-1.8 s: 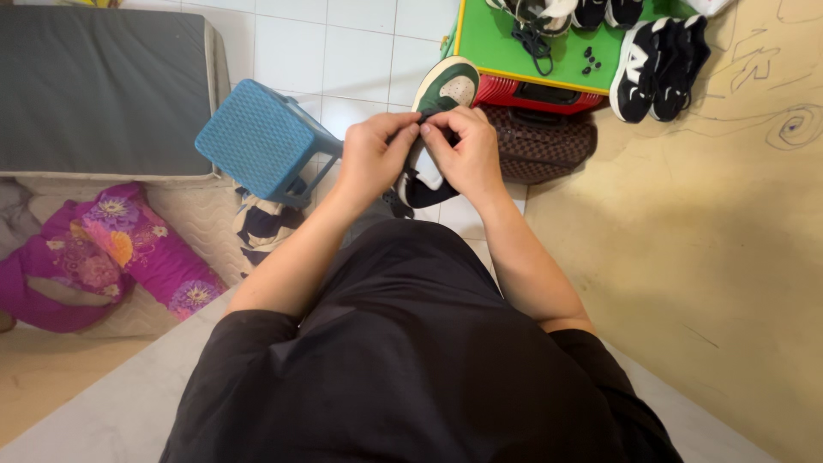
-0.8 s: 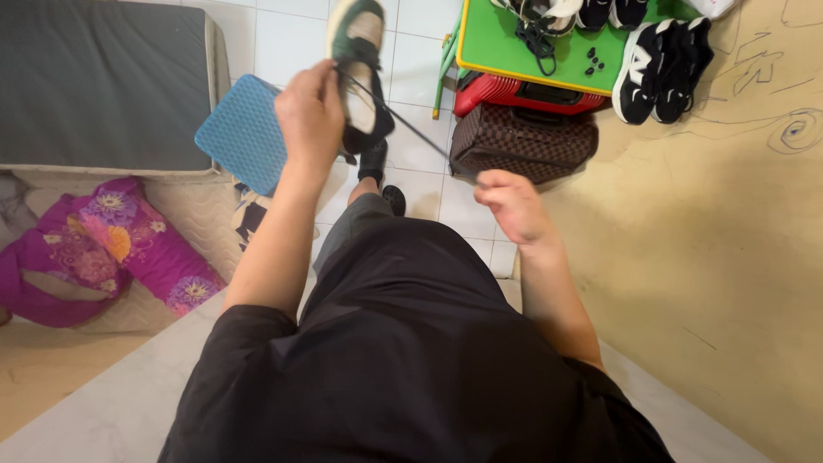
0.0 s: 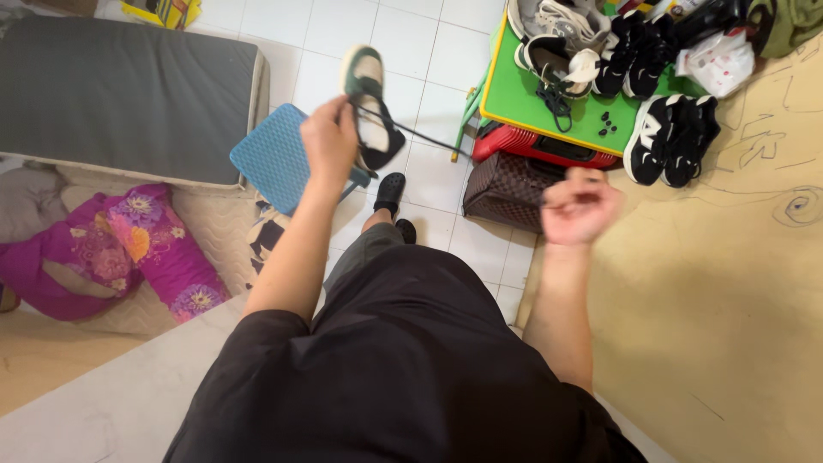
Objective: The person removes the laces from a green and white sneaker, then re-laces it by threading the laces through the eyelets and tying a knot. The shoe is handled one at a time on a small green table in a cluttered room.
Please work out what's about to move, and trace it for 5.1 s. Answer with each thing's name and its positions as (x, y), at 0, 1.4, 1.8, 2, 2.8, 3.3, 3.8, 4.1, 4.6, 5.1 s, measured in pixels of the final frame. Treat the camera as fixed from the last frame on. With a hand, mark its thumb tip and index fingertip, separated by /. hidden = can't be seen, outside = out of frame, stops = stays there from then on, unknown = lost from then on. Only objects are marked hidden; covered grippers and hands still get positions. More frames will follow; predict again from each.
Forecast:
green and white sneaker: (370, 105) (460, 147) (506, 137) (510, 138) (501, 154) (487, 166) (491, 184) (487, 193) (469, 149) (425, 130)
black shoelace: (424, 136) (443, 149) (431, 126) (425, 128) (398, 162) (437, 184) (482, 170) (498, 168) (474, 150) (460, 167)
left hand: (347, 105)/(345, 97) (410, 159)/(409, 157) (343, 121)/(344, 114) (323, 123)/(325, 114) (245, 140)/(245, 131) (384, 120)/(384, 112) (487, 146)/(492, 140) (496, 155)/(510, 138) (459, 177)/(447, 142) (391, 143)/(399, 124)
right hand: (601, 177)/(594, 191) (489, 148)/(487, 139) (533, 145)/(533, 139) (539, 145)/(540, 139) (536, 160)/(533, 149) (521, 162)/(519, 152) (503, 172)/(518, 130) (495, 172)/(502, 161) (491, 163)/(495, 159) (531, 175)/(528, 170)

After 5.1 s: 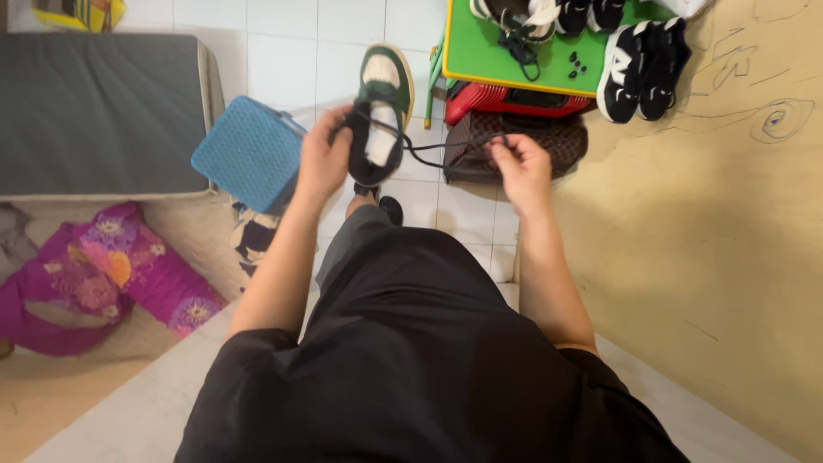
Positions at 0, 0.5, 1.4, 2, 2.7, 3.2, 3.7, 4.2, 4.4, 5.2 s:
green and white sneaker: (381, 113) (367, 115) (385, 186) (400, 172) (378, 178) (389, 179) (394, 176) (399, 173) (403, 176) (406, 186)
black shoelace: (424, 147) (464, 121) (385, 186) (403, 160) (389, 136) (406, 172) (397, 167) (399, 169) (406, 170) (415, 189)
left hand: (348, 132)/(353, 110) (332, 129)/(340, 108) (361, 159)/(378, 149) (397, 192)/(393, 178) (382, 187)/(378, 179) (387, 185)/(383, 175) (396, 186)/(388, 174) (401, 184)/(397, 175) (402, 193)/(400, 183) (400, 204)/(401, 204)
right hand: (497, 144)/(494, 139) (614, 122)/(609, 123) (422, 193)/(410, 155) (437, 166)/(432, 141) (439, 180)/(434, 170) (411, 179)/(413, 170) (406, 178)/(408, 173) (406, 180)/(407, 175) (412, 185)/(409, 174) (417, 190)/(421, 191)

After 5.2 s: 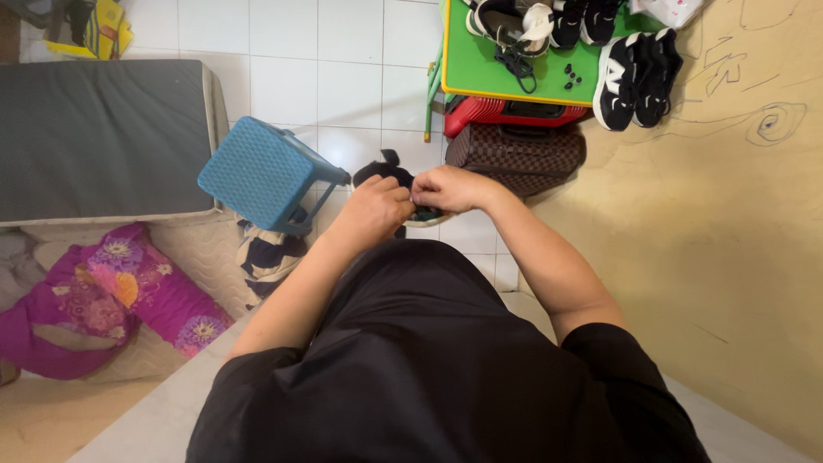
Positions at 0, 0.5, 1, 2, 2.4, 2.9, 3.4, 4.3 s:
green and white sneaker: (405, 197) (395, 190) (399, 209) (407, 196) (414, 183) (468, 168) (459, 170) (452, 173)
black shoelace: (414, 199) (415, 183) (412, 196) (407, 181) (405, 171) (394, 161) (442, 174) (441, 182)
left hand: (400, 215)/(401, 214) (405, 206)/(399, 202) (408, 211)/(418, 190) (402, 207)/(410, 179) (396, 170)/(400, 162) (249, 139)/(242, 132) (381, 171)/(380, 151) (408, 188)/(402, 156)
right hand: (417, 200)/(420, 201) (421, 167)/(425, 164) (414, 173)/(417, 173) (432, 164)/(437, 139) (433, 169)/(437, 134) (494, 159)/(483, 114) (490, 154)/(467, 106) (487, 154)/(452, 122)

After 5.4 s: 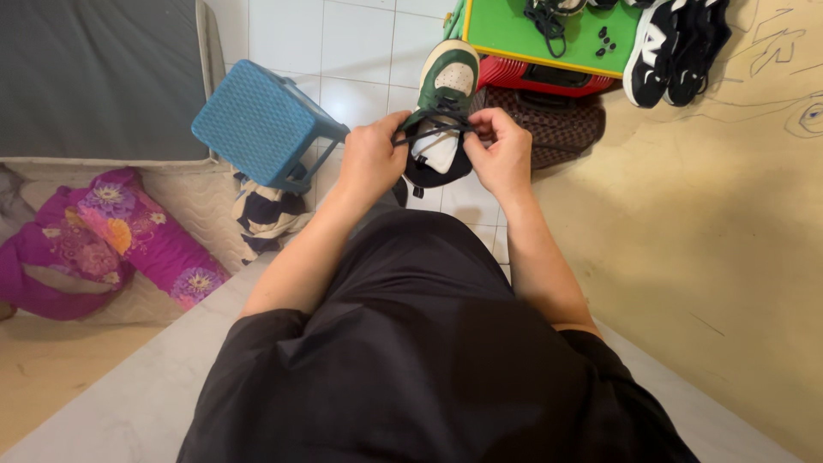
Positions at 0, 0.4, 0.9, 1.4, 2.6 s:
green and white sneaker: (441, 116) (459, 119) (474, 84) (436, 79) (396, 68)
black shoelace: (437, 126) (455, 124) (488, 82) (455, 103) (436, 110)
left hand: (402, 133)/(411, 111) (420, 144)/(413, 124) (443, 167)/(437, 166) (415, 114)/(352, 59) (366, 75)/(318, 34)
right hand: (470, 132)/(473, 120) (484, 122)/(487, 112) (498, 112)/(492, 105) (451, 120)/(458, 118) (471, 122)/(467, 102)

